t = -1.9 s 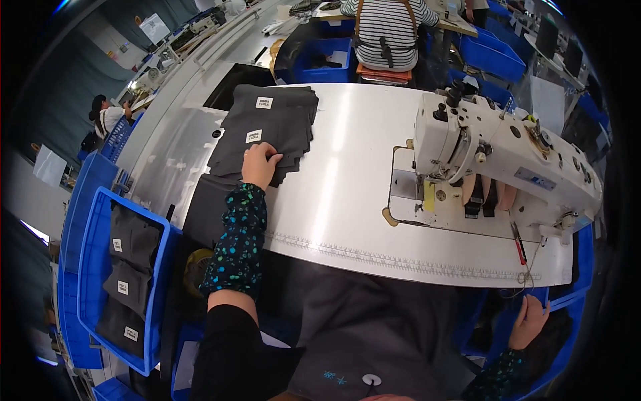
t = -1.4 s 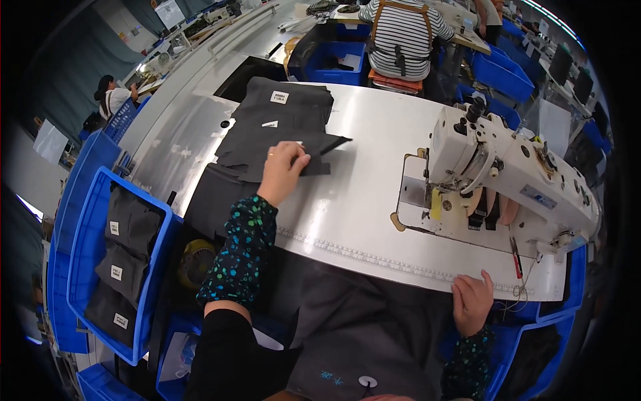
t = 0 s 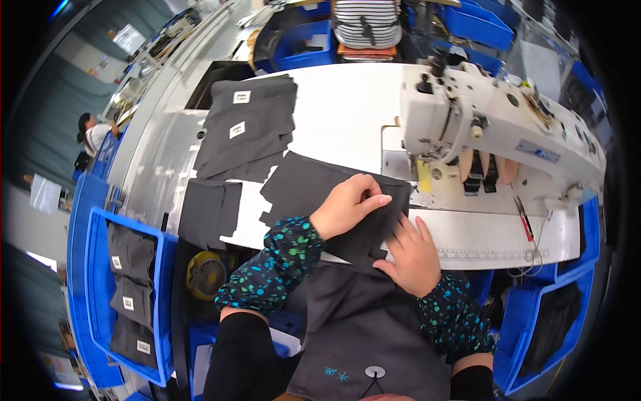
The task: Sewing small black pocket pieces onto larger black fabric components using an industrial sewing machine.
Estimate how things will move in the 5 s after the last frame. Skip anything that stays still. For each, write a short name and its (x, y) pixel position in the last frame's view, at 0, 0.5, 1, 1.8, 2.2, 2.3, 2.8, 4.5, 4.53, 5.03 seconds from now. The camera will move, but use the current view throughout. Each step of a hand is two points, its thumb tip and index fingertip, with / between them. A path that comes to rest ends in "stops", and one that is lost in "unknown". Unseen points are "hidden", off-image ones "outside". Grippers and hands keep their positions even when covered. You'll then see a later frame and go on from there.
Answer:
dark grey fabric panel: (325, 200) (349, 215) (361, 218) (366, 222) (356, 221) (353, 225) (354, 234) (361, 218) (362, 217) (366, 221)
left hand: (381, 201)/(370, 196) (386, 194)/(381, 183) (395, 190)/(392, 183) (394, 178)/(395, 175) (393, 184)/(388, 182) (394, 196)/(389, 188) (386, 195)/(380, 192) (403, 184)/(399, 182) stops
right hand: (376, 265)/(384, 230) (398, 250)/(404, 233) (409, 188)/(408, 187) (410, 187)/(412, 192) (394, 187)/(391, 186) (391, 189)/(388, 188) (392, 196)/(390, 195) (419, 222)/(415, 214) (423, 216)/(417, 209) (421, 219)/(415, 207)

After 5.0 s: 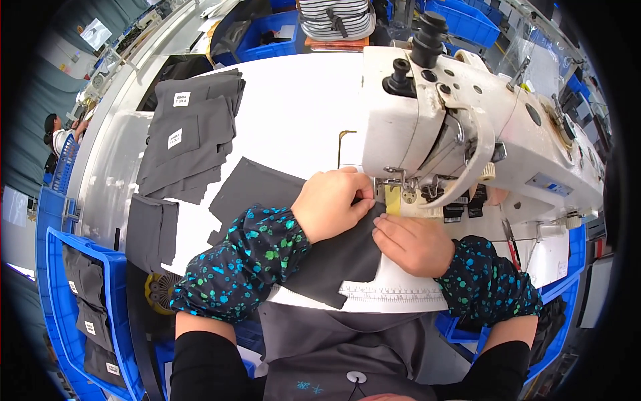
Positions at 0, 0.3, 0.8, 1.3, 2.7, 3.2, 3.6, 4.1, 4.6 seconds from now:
dark grey fabric panel: (319, 249) (318, 249) (320, 243) (319, 231) (324, 223) (297, 205) (290, 190) (290, 193) (297, 191)
left hand: (367, 203)/(361, 201) (368, 200)/(362, 197) (365, 191)/(360, 193) (367, 179)/(358, 179) (350, 191)/(353, 166) (354, 224)/(367, 210) (348, 207)/(367, 196) (341, 200)/(363, 189) (360, 212)/(370, 202)
right hand: (387, 246)/(380, 233) (389, 246)/(379, 231) (390, 238)/(381, 223) (394, 224)/(384, 212) (378, 254)/(374, 245) (374, 260)/(370, 246) (372, 243)/(369, 228) (375, 250)/(376, 239) (460, 211)/(460, 201)

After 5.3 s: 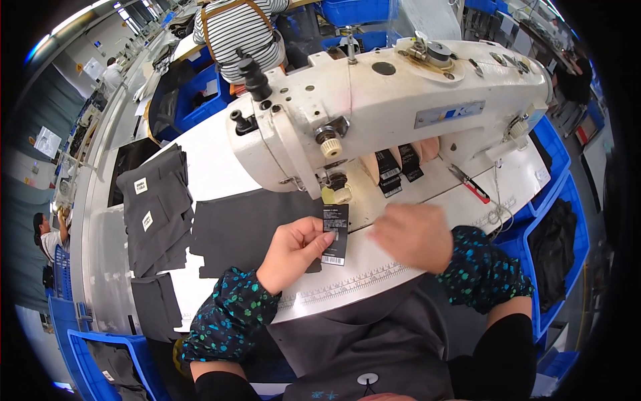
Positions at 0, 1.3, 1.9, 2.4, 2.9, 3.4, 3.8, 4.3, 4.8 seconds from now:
dark grey fabric panel: (252, 229) (252, 229) (252, 229) (252, 229) (252, 229) (252, 229) (252, 229) (239, 222) (236, 211)
black printed care label: (335, 234) (334, 225) (322, 218) (327, 219) (334, 230) (345, 256) (333, 235) (321, 212) (316, 212)
left hand: (330, 236)/(334, 234) (335, 240)/(336, 234) (305, 229)/(302, 216) (310, 228)/(310, 221) (321, 233)/(318, 229) (330, 255)/(329, 253) (360, 297)/(358, 293) (310, 214)/(306, 214) (302, 209)/(300, 190)
right hand: (379, 238)/(385, 234) (347, 272)/(350, 266) (341, 221)/(346, 214) (341, 224)/(352, 216) (340, 239)/(341, 231) (336, 233)/(336, 227) (332, 226)/(334, 225) (339, 251)/(329, 236) (340, 268)/(331, 241)

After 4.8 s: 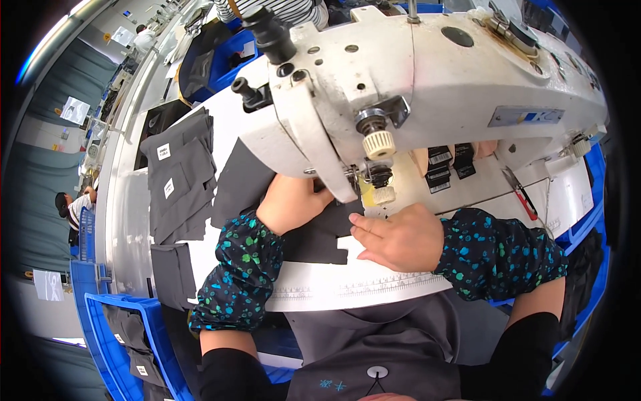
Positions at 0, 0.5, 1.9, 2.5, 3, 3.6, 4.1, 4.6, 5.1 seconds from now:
dark grey fabric panel: (255, 190) (251, 190) (313, 234) (266, 204) (264, 204) (264, 207) (259, 195) (264, 195) (268, 193)
left hand: (333, 189)/(333, 167) (338, 189)/(337, 167) (313, 199)/(312, 192) (339, 219)/(346, 203) (340, 218)/(347, 201) (344, 228)/(354, 207) (340, 206)/(348, 190) (340, 223)/(350, 207) (337, 216)/(345, 203)
right hand: (365, 261)/(360, 230) (366, 257)/(363, 232) (367, 217)/(370, 205) (368, 221)/(375, 212) (368, 227)/(359, 201) (374, 235)/(373, 227) (374, 218)/(373, 209) (375, 212)/(375, 204) (373, 212)/(375, 207)

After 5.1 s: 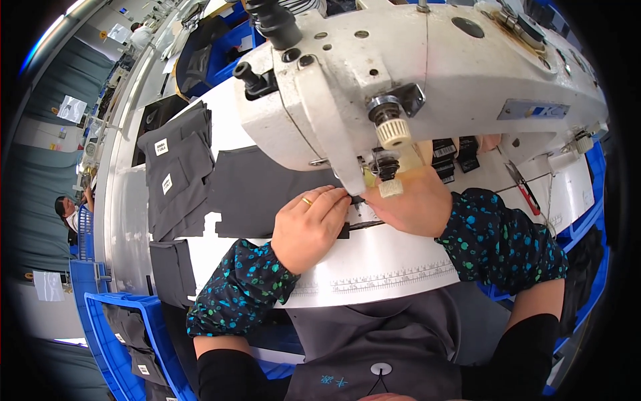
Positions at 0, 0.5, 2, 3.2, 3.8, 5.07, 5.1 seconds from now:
dark grey fabric panel: (268, 186) (266, 188) (257, 187) (313, 257) (309, 258) (320, 256) (321, 256)
left hand: (338, 209)/(347, 197) (345, 209)/(350, 197) (333, 195)/(349, 181) (312, 217)/(298, 220) (336, 203)/(321, 184) (337, 195)/(341, 190) (337, 194)/(342, 190)
right hand: (375, 206)/(378, 200) (376, 204)/(379, 200) (383, 196)/(388, 190) (364, 247)/(354, 236) (370, 256)/(356, 240) (372, 241)/(362, 229) (372, 241)/(362, 230)

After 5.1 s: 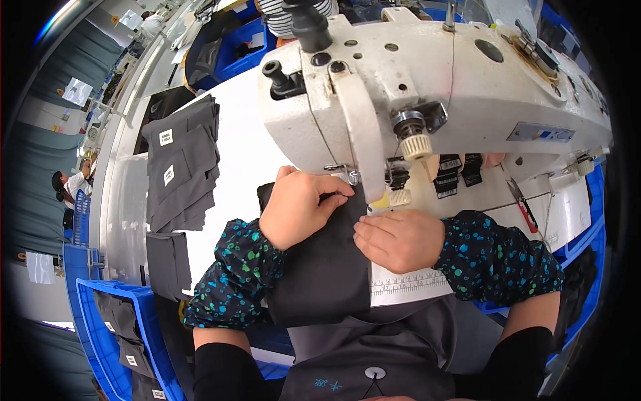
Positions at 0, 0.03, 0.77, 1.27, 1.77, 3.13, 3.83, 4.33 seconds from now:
dark grey fabric panel: (320, 259) (321, 258) (328, 258) (329, 261) (321, 247) (317, 202) (298, 181) (275, 167)
left hand: (342, 199)/(345, 195) (341, 198)/(346, 194) (338, 191)/(352, 185) (340, 209)/(347, 187) (347, 318)/(354, 309) (338, 252)/(353, 237) (330, 223)/(351, 200) (319, 190)/(340, 180)
right hand: (373, 247)/(364, 235) (373, 247)/(364, 235) (379, 235)/(370, 224) (380, 257)/(368, 240) (377, 326)/(373, 319) (377, 254)/(369, 245) (371, 220)/(366, 209) (368, 206)/(380, 198)

